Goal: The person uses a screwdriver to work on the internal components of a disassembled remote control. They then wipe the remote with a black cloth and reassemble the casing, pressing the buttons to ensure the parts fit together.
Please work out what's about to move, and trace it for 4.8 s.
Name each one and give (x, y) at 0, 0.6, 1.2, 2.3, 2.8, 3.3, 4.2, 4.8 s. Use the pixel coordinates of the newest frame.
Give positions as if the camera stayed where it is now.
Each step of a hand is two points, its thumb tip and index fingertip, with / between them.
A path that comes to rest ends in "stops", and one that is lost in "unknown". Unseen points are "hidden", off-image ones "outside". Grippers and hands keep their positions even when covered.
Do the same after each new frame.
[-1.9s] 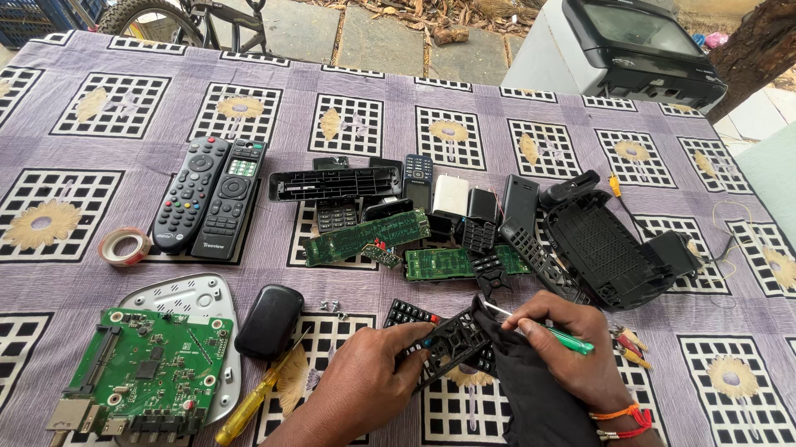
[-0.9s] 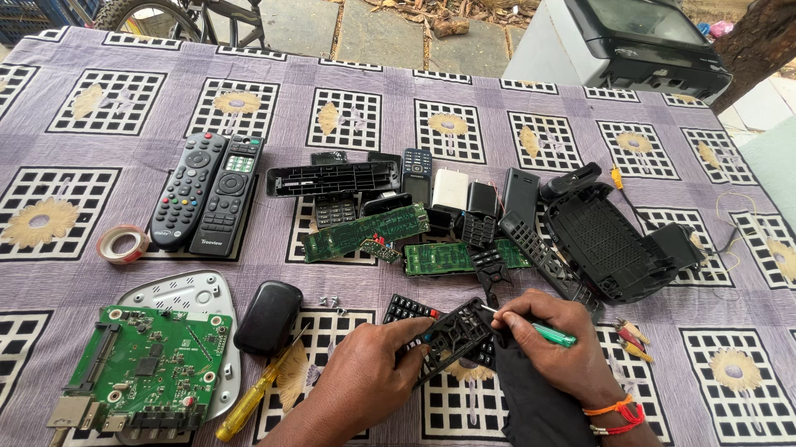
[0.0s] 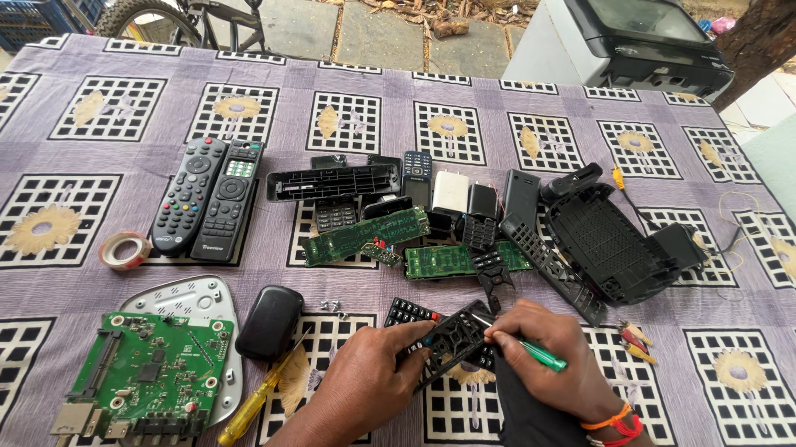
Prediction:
green-handled screwdriver: (526, 346) (526, 350) (549, 353) (542, 330) (571, 329) (521, 344) (529, 335) (517, 349)
black cloth: (529, 404) (530, 406) (535, 405) (533, 383) (544, 395) (524, 409) (516, 399) (534, 432)
black remote front casing with button holes: (445, 344) (446, 343) (448, 345) (442, 351) (427, 370) (429, 378) (412, 382) (375, 368)
black rubber keypad with coloured buttons: (432, 319) (432, 319) (432, 319) (432, 319) (432, 319) (432, 319) (432, 319) (464, 348)
left hand: (425, 353)/(433, 327) (422, 355)/(427, 331) (424, 355)/(433, 329) (416, 378)/(432, 336) (424, 384)/(450, 335) (425, 381)/(446, 335) (415, 380)/(428, 324) (386, 362)/(406, 331)
right hand: (503, 340)/(494, 337) (505, 342)/(498, 338) (525, 348)/(516, 347) (516, 330)/(513, 320) (543, 329)/(543, 326) (492, 344)/(486, 332) (512, 335)/(490, 317) (494, 369)/(493, 339)

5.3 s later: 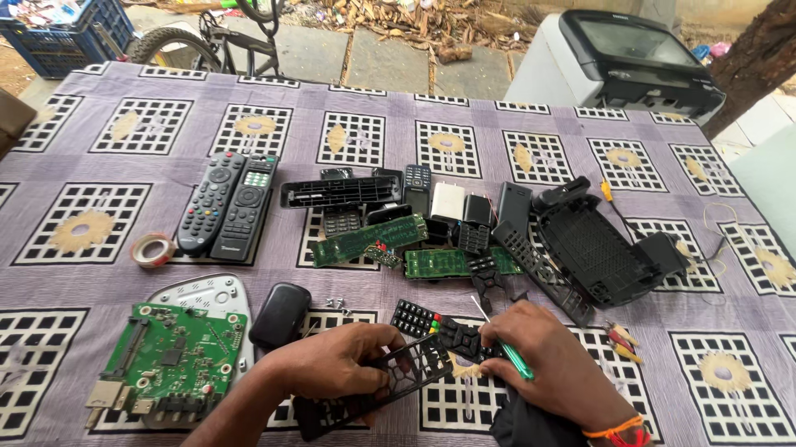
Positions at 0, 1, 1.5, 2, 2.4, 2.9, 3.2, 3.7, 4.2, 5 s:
green-handled screwdriver: (507, 349) (565, 324) (553, 363) (505, 358) (533, 352) (512, 357) (506, 356) (503, 363) (508, 366) (522, 368)
black cloth: (529, 420) (545, 397) (533, 423) (512, 407) (508, 390) (510, 402) (506, 403) (500, 406) (501, 407) (515, 411)
black remote front casing with button holes: (377, 385) (395, 387) (394, 384) (401, 364) (402, 353) stops
black rubber keypad with coloured buttons: (454, 333) (505, 302) stops
left hand: (381, 382)/(404, 366) (397, 384)/(422, 347) (402, 371)/(410, 344) (401, 359)/(401, 344) (402, 350)/(400, 336) (402, 347)/(395, 342) (400, 345)/(400, 339) (402, 345)/(409, 332) stops
right hand: (485, 368)/(488, 341) (527, 331)/(554, 325) (520, 374)/(530, 372) (478, 366)/(489, 358) (531, 334)/(494, 350) (490, 361)/(481, 354) (483, 356)/(473, 351) (478, 359)/(475, 355) (488, 369)/(481, 364) (505, 371)/(498, 356)

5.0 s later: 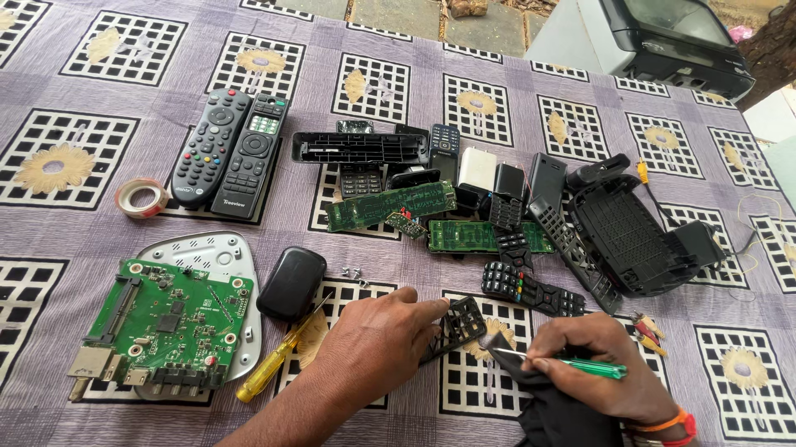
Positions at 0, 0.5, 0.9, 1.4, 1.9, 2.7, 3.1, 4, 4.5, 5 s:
green-handled screwdriver: (570, 364) (573, 359) (577, 352) (569, 352) (557, 356) (562, 361) (555, 358) (554, 355) (546, 347) (529, 347)
black cloth: (560, 410) (558, 407) (560, 401) (557, 401) (551, 401) (551, 403) (550, 404) (545, 400) (544, 398) (538, 399)
black remote front casing with button holes: (437, 335) (438, 334) (439, 333) (445, 334) (445, 333) (445, 335) (445, 335) (446, 336) (446, 335) (444, 362)
left hand: (435, 330)/(442, 311) (434, 326)/(439, 308) (434, 329)/(441, 304) (429, 333)/(444, 303) (426, 338)/(439, 310) (433, 336)/(445, 305) (432, 335)/(444, 306) (437, 333)/(432, 319) (438, 330)/(427, 324) (450, 353)/(441, 283)
right hand: (548, 365)/(543, 349) (551, 360)/(540, 349) (556, 354)/(545, 352) (546, 354)/(537, 343) (535, 359)/(524, 348) (541, 361)/(530, 352) (532, 360)/(524, 348) (524, 351)/(525, 340) (517, 340)/(516, 332) (495, 344)/(504, 329)

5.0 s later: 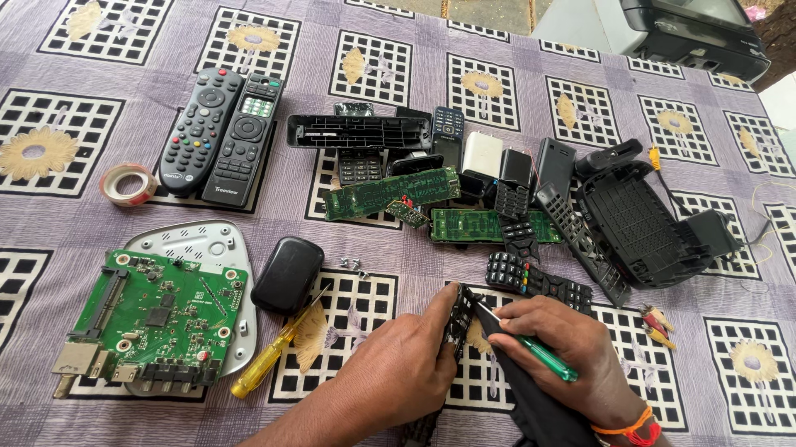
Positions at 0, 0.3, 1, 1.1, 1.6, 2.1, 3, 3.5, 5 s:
green-handled screwdriver: (532, 345) (524, 355) (547, 332) (548, 333) (547, 332) (540, 341) (543, 346) (547, 344) (537, 341)
right hand: (496, 341)/(506, 326) (489, 338)/(503, 334) (508, 320)/(508, 319) (508, 322)/(508, 322) (509, 321)/(511, 325) (505, 326)/(509, 334) (505, 326)/(512, 336) (508, 328)/(521, 338) (499, 330)/(509, 333)

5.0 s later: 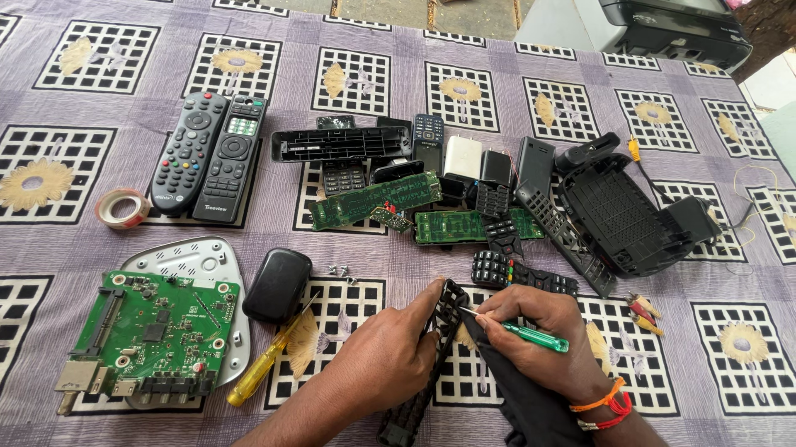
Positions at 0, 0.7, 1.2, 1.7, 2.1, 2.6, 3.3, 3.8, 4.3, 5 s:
green-handled screwdriver: (521, 332) (528, 329) (540, 333) (528, 332) (540, 340) (527, 339) (524, 339) (525, 339) (515, 348) (525, 336)
right hand: (485, 323)/(494, 325) (492, 320)/(497, 323) (505, 320)/(513, 328) (491, 324)/(499, 328) (505, 326)/(515, 334) (491, 332)/(499, 332) (489, 330)/(499, 332) (489, 329)/(501, 331) (480, 343)/(492, 345) (491, 326)/(499, 328)

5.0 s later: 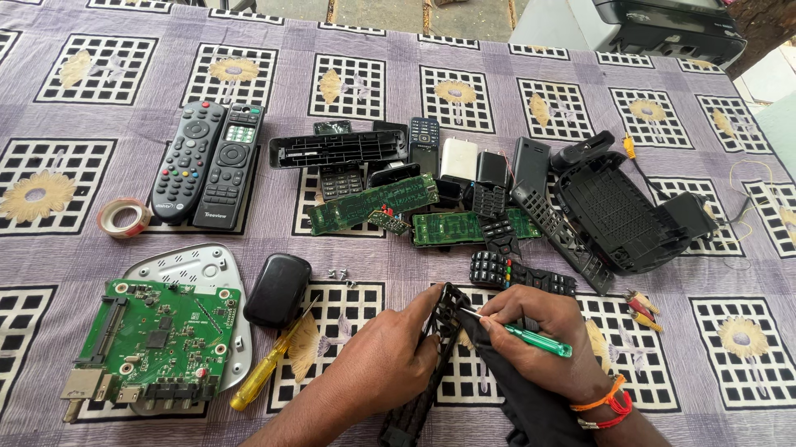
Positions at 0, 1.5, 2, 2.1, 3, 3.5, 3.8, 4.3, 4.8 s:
left hand: (431, 347)/(432, 285) (432, 347)/(431, 283) (432, 344)/(432, 281) (428, 346)/(429, 285) (430, 345)/(431, 284) (426, 331)/(416, 271) (427, 336)/(417, 276) (429, 342)/(421, 280) (439, 353)/(429, 278)

